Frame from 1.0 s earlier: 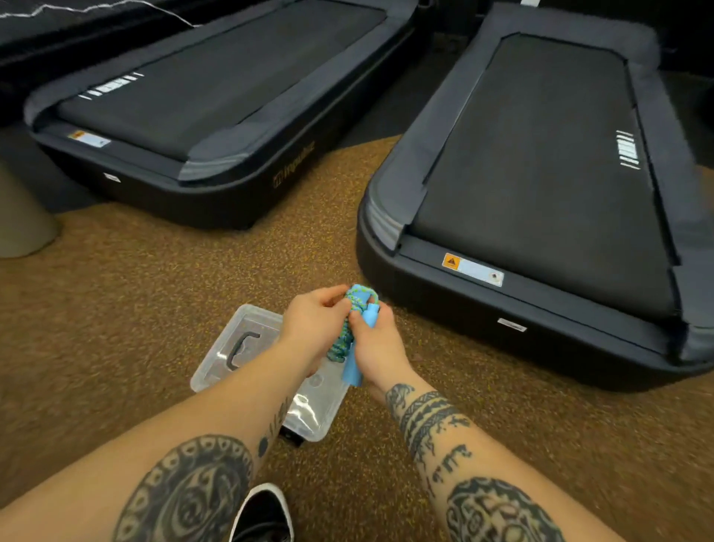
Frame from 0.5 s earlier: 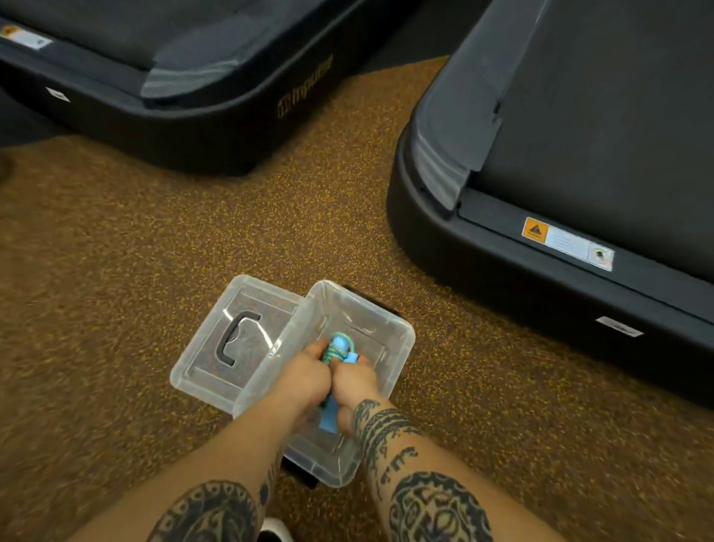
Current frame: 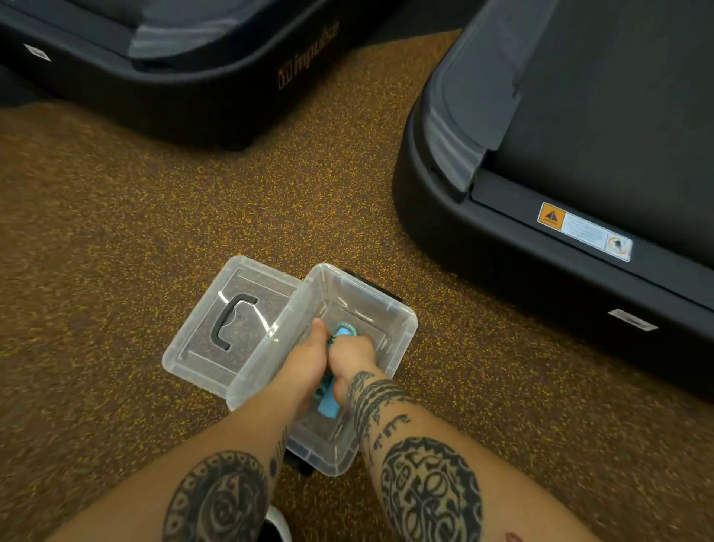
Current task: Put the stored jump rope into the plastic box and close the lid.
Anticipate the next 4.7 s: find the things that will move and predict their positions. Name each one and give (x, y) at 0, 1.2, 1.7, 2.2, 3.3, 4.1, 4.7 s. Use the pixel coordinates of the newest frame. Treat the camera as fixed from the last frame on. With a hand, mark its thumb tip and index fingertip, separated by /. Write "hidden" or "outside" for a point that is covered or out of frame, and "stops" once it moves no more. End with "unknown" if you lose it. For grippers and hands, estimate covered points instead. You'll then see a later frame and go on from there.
blue and green jump rope: (336, 367) (340, 396) stops
clear plastic lid with black handle: (234, 325) (241, 325) (238, 293) (327, 263) (332, 361) stops
left hand: (319, 318)/(338, 341) (242, 358)/(173, 339) (187, 296)/(180, 294) (244, 269)/(254, 254) (268, 345)/(265, 327) (359, 336)/(331, 278) (351, 342)/(334, 279)
right hand: (327, 340)/(343, 336) (316, 315)/(313, 310) (318, 332)/(315, 325) (378, 271)/(388, 272) (367, 371)/(374, 384) (385, 283)/(403, 296) (370, 301)/(387, 274)

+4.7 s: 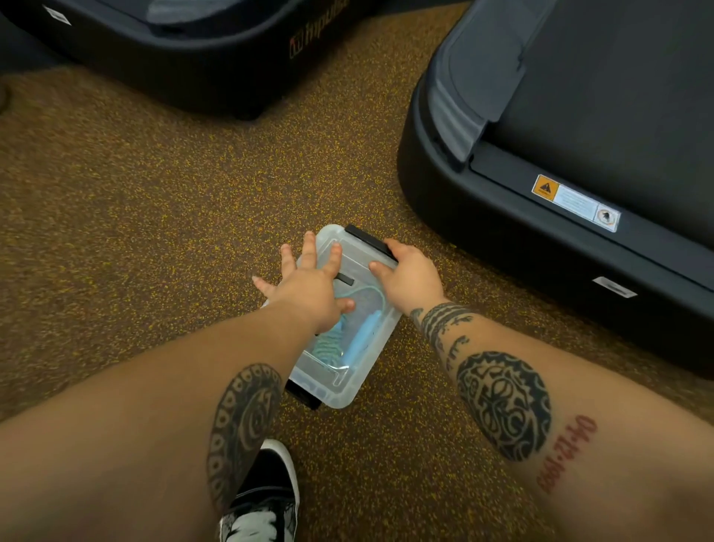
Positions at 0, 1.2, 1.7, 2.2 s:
left hand: (352, 299)/(338, 241) (285, 361)/(278, 365) (300, 334)/(285, 344) (293, 336)/(267, 338)
right hand: (371, 262)/(388, 239) (332, 377)/(348, 310) (292, 417)/(346, 315) (297, 396)/(348, 316)

